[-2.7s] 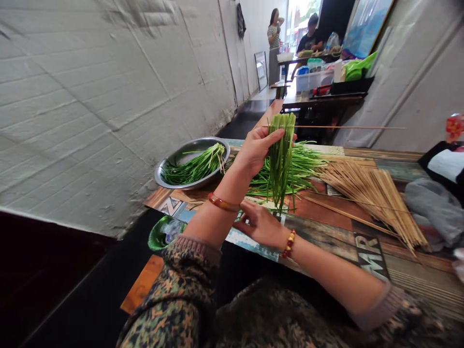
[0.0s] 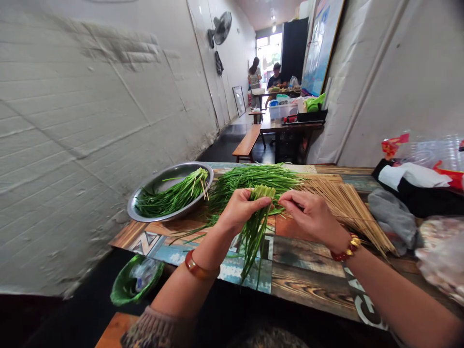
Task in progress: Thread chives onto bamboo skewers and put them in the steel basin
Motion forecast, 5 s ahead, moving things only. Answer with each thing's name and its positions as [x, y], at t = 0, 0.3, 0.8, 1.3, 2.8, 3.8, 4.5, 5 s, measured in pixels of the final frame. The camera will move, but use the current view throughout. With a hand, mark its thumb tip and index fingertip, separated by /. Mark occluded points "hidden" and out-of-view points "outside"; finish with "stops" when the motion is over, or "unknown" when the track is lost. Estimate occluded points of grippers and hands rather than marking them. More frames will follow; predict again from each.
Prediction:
bamboo skewer threaded with chives: [257, 222] [259, 219] [264, 223] [270, 213] [273, 226] [271, 222] [272, 225] [274, 225]
left hand: [275, 200]/[272, 202] [267, 192]/[268, 201] [274, 195]/[271, 205] [282, 203]/[281, 200] [278, 203]/[280, 203] [275, 200]/[272, 203] [278, 204]/[279, 207] [278, 204]/[279, 206]
right hand: [283, 202]/[280, 208] [287, 203]/[284, 208] [289, 204]/[286, 210] [292, 198]/[293, 207] [289, 214]/[286, 217] [288, 211]/[283, 207] [286, 214]/[278, 205] [287, 214]/[278, 204]

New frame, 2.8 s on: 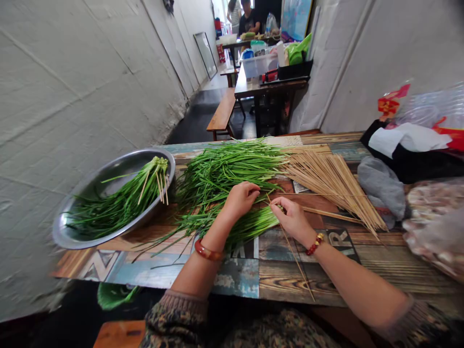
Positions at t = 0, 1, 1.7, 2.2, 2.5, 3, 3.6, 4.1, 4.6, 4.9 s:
single chive stalk: [254, 196] [250, 192] [258, 197] [259, 197] [259, 197] [258, 196] [259, 197] [261, 197] [264, 203] [265, 202]
left hand: [259, 193]/[262, 192] [255, 195]/[252, 198] [259, 199]/[261, 201] [259, 199]/[261, 200] [259, 199]/[261, 201] [257, 198]/[259, 201] [259, 199]/[260, 201] [259, 199]/[262, 202] [264, 204]/[267, 208] [263, 204]/[268, 206]
right hand: [272, 206]/[269, 209] [271, 205]/[265, 199] [269, 210]/[259, 200] [270, 210]/[259, 199] [269, 210]/[258, 200] [270, 209]/[260, 199] [270, 210]/[259, 199] [271, 209]/[260, 200] [271, 207]/[266, 194] [272, 206]/[270, 199]

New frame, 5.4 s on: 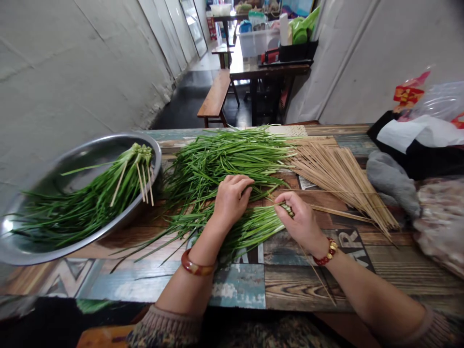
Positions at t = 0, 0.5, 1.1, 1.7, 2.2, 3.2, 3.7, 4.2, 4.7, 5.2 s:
single chive stalk: [255, 185] [257, 188] [264, 191] [263, 192] [264, 193] [264, 194] [265, 196] [268, 198] hidden hidden
left hand: [250, 188]/[255, 183] [254, 189]/[256, 190] [262, 194]/[265, 192] [265, 194]/[263, 201] [265, 194]/[264, 201] [267, 195]/[265, 201] [268, 197]/[267, 203] [270, 200]/[269, 207] [267, 199]/[268, 203] [270, 201]/[271, 208]
right hand: [277, 206]/[276, 204] [276, 205]/[272, 193] [279, 207]/[268, 194] [278, 209]/[266, 195] [278, 209]/[265, 195] [278, 210]/[265, 197] [278, 208]/[273, 189] [278, 209]/[275, 195] [274, 211]/[275, 189] [274, 212]/[272, 191]

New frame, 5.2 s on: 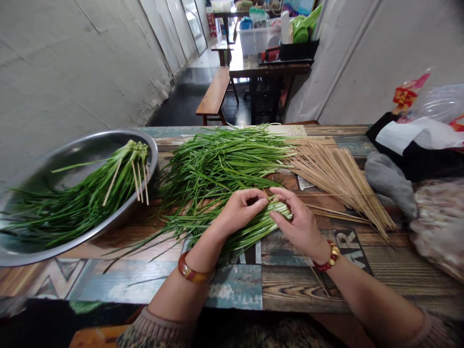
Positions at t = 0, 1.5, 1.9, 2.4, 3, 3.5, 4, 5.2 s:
single chive stalk: hidden [256, 188] [261, 192] [263, 194] stops
left hand: [269, 201]/[270, 208] [250, 198]/[260, 190] [265, 196]/[269, 198] [266, 199]/[267, 198] [264, 198]/[267, 200] stops

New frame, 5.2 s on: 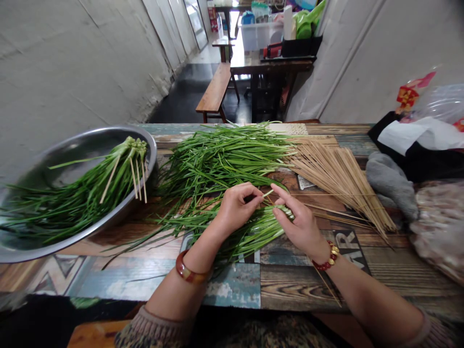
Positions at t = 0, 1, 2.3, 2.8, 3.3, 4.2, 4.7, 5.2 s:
single chive stalk: [264, 196] [265, 194] [270, 206] hidden hidden hidden hidden hidden
left hand: [263, 196]/[264, 202] [263, 197]/[266, 201] [266, 206]/[271, 210] [259, 203]/[265, 200] [255, 188]/[256, 192] [257, 191]/[259, 191] [264, 195]/[267, 195] [263, 195]/[266, 196]
right hand: [277, 209]/[272, 185] [279, 208]/[271, 184] [274, 209]/[274, 206] [275, 216]/[275, 211] [274, 213]/[271, 203] [275, 213]/[270, 203] [275, 210]/[265, 197] [275, 210]/[265, 196]

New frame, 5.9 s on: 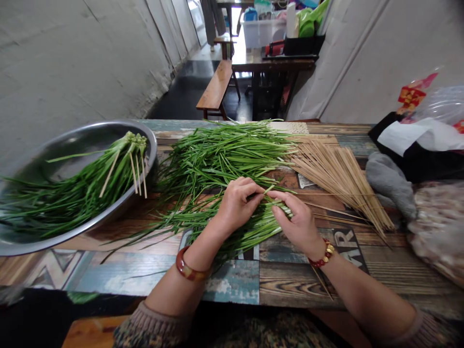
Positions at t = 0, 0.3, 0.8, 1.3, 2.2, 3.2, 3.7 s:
bamboo skewer threaded with chives: [258, 224] [258, 224] [258, 224] [258, 225] [241, 204] [223, 177] [235, 213]
left hand: [264, 194]/[265, 197] [263, 194]/[265, 196] [262, 195]/[262, 198] [262, 196]/[263, 199] [249, 176]/[249, 181] [221, 161]/[224, 112] [247, 164]/[265, 158]
right hand: [276, 206]/[268, 194] [276, 207]/[270, 187] [276, 206]/[271, 188] [275, 206]/[273, 192] [291, 195]/[278, 183] [305, 124]/[277, 135] [307, 154]/[282, 160]

